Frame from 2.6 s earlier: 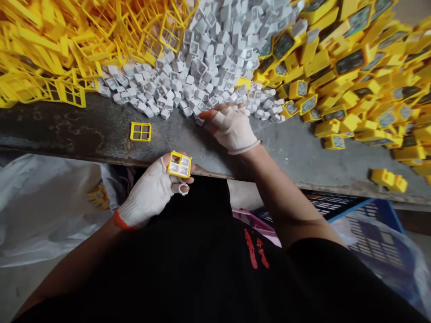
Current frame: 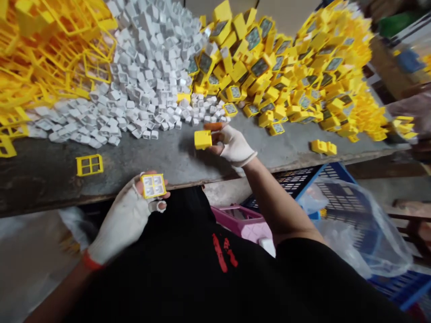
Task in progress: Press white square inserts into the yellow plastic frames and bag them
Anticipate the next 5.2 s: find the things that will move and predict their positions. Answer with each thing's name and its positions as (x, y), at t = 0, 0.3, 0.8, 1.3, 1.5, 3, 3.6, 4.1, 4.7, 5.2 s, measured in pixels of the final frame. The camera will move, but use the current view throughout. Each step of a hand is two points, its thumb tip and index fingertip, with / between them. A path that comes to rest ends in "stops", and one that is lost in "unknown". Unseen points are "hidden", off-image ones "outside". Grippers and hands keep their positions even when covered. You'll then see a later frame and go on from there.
yellow four-cell frame: (154, 186) (154, 191) (156, 191) (145, 198) (144, 200) hidden hidden hidden hidden hidden
yellow plastic housing: (203, 139) (196, 159) (174, 181) (156, 192) (155, 196) hidden hidden hidden hidden hidden
yellow four-cell frame: (90, 164) (90, 164) (90, 164) (90, 164) (90, 164) (90, 164) (100, 168) (131, 204) (153, 183) (154, 185)
left hand: (151, 183)/(151, 178) (151, 186)/(151, 180) (146, 183)/(152, 178) (146, 188)/(151, 182) (146, 195)/(154, 181) unknown
right hand: (206, 144)/(206, 124) (199, 169)/(197, 152) (172, 194)/(160, 166) (158, 209)/(145, 179) (156, 214)/(141, 188) unknown

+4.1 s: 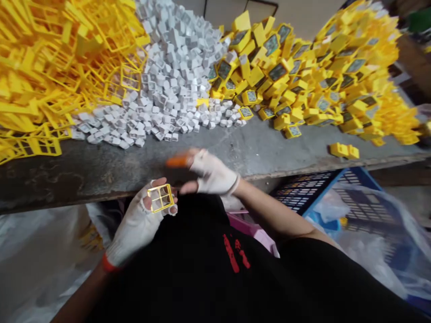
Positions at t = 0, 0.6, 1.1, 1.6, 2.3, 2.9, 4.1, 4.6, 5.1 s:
yellow four-cell frame: (161, 197) (175, 181) (176, 182) (190, 185) (188, 185) (195, 203) (194, 196) (181, 185) (178, 177)
white square insert: hidden hidden hidden (205, 175) (193, 189) (199, 206) (198, 200) hidden hidden
white square insert: hidden hidden hidden hidden (220, 142) hidden (197, 190) hidden hidden
left hand: (156, 188)/(162, 181) (172, 171)/(173, 167) (172, 175)/(177, 170) (185, 177)/(188, 175) (183, 175)/(184, 176) (194, 191)/(199, 189) (191, 189)/(189, 186) (184, 184)/(175, 172) (182, 183)/(169, 167)
right hand: (173, 182)/(167, 157) (218, 139)/(211, 130) (220, 133)/(220, 128) (203, 184)/(203, 174) (225, 147)/(221, 140) (204, 200)/(187, 202) (203, 172)/(204, 166) (197, 159)/(200, 157) (203, 159)/(199, 155)

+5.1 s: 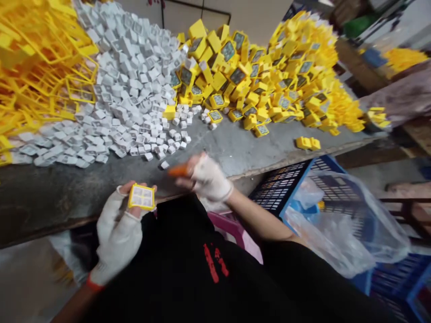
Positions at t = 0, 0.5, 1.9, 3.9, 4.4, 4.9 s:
yellow four-cell frame: (142, 196) (141, 197) (153, 213) hidden hidden hidden
yellow plastic housing: (215, 116) (213, 113) (166, 209) hidden hidden hidden
left hand: (143, 204)/(131, 186) (139, 195)/(135, 185) (150, 206)/(156, 199) unknown
right hand: (174, 171)/(170, 167) (210, 120)/(212, 112) (169, 230)/(158, 199) (43, 295)/(30, 280) (2, 174)/(15, 168) (89, 226)/(102, 217)

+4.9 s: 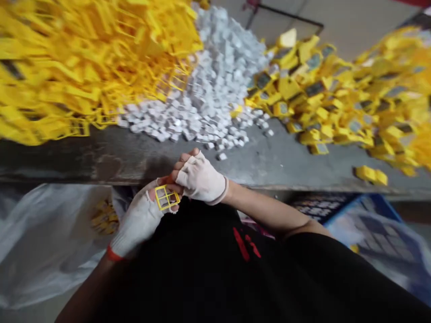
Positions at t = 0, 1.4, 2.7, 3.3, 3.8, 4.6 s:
yellow four-cell frame: (167, 196) (211, 181) (213, 183) (214, 184) (215, 188) (211, 187)
left hand: (171, 189)/(171, 183) (215, 184)/(205, 172) (210, 176)/(208, 177) (210, 178)/(209, 175) (211, 179)/(216, 179) (208, 179)/(209, 179)
right hand: (164, 184)/(169, 181) (213, 191)/(209, 187) (225, 142)/(220, 140) (225, 193)/(214, 189) (230, 196)/(220, 195) (225, 150)/(219, 146)

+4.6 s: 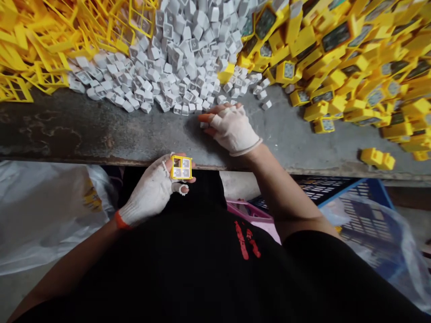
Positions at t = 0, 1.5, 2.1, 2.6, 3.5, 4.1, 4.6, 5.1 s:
yellow four-cell frame: (181, 168) (181, 167) (188, 171) (180, 170) (167, 178) hidden hidden hidden
yellow plastic housing: (226, 74) (224, 74) (238, 138) (191, 171) (175, 175) (155, 199) (101, 196) (66, 195)
white square insert: (204, 125) (178, 160) (184, 165) hidden hidden hidden hidden hidden
left hand: (178, 159)/(180, 158) (184, 162)/(185, 159) (184, 165)/(188, 161) (180, 160)/(184, 156) (179, 185)/(177, 163) (154, 151)/(172, 138) unknown
right hand: (206, 125)/(200, 121) (228, 75)/(226, 67) (239, 140)/(237, 126) (193, 189)/(186, 156) (181, 193)/(178, 162) (140, 189)/(126, 139) (75, 174)/(56, 160) (59, 134)/(52, 135)

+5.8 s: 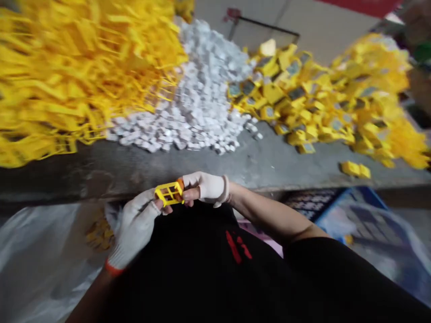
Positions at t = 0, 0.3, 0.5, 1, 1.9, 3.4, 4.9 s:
yellow four-cell frame: (169, 193) (217, 186) (228, 183) (220, 183) (213, 189) (215, 185) (213, 190)
white square insert: hidden hidden hidden (239, 175) (217, 194) (220, 187) (218, 194)
white square insert: hidden hidden hidden hidden hidden (228, 171) (211, 194)
left hand: (172, 196)/(172, 198) (222, 199)/(212, 196) (236, 192)/(224, 188) (219, 177)/(220, 173) (214, 183)/(208, 184) (213, 180)/(208, 177) (208, 183)/(206, 181)
right hand: (177, 208)/(180, 200) (236, 159)/(232, 154) (240, 143)/(233, 139) (241, 183)/(237, 175) (235, 150)/(230, 144) (228, 176)/(225, 166) (231, 187)/(232, 176)

